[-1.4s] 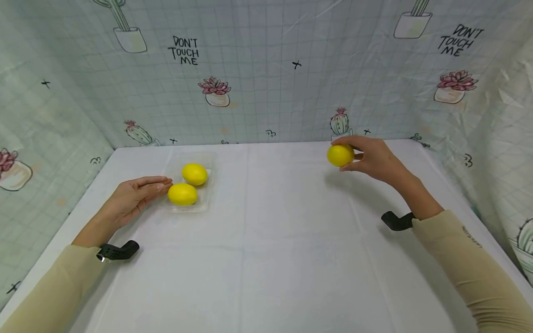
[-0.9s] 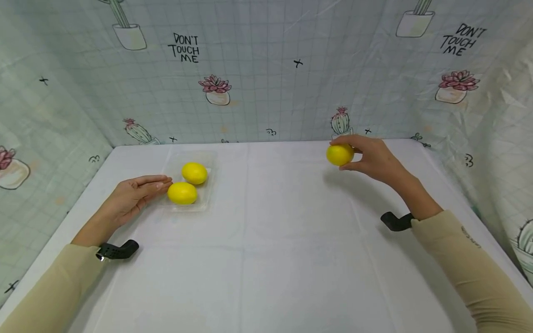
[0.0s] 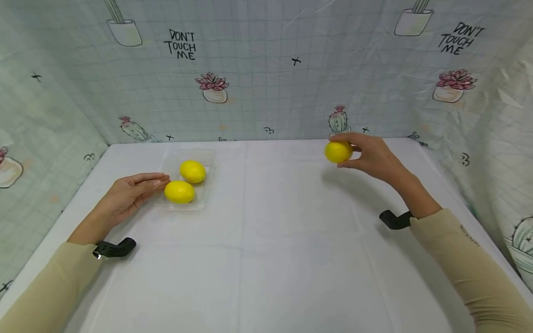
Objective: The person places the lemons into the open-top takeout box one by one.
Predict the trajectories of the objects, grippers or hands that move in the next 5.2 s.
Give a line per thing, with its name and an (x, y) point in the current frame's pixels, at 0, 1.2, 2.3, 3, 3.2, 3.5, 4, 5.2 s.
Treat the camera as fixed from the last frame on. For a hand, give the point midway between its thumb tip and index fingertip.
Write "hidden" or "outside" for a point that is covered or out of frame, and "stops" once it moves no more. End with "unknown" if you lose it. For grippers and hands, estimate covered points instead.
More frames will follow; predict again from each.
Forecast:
yellow lemon: (338, 152) (308, 146) (282, 147) (250, 145) (244, 144) (235, 144) (210, 143) (169, 167)
right hand: (335, 155) (303, 150) (277, 151) (244, 148) (239, 147) (229, 147) (203, 146) (165, 170)

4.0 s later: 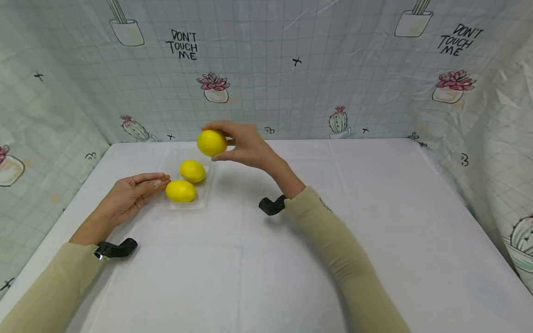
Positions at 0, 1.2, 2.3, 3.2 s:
yellow lemon: (212, 142) (171, 167) (179, 173) (185, 173)
right hand: (204, 145) (166, 169) (178, 170) (300, 174)

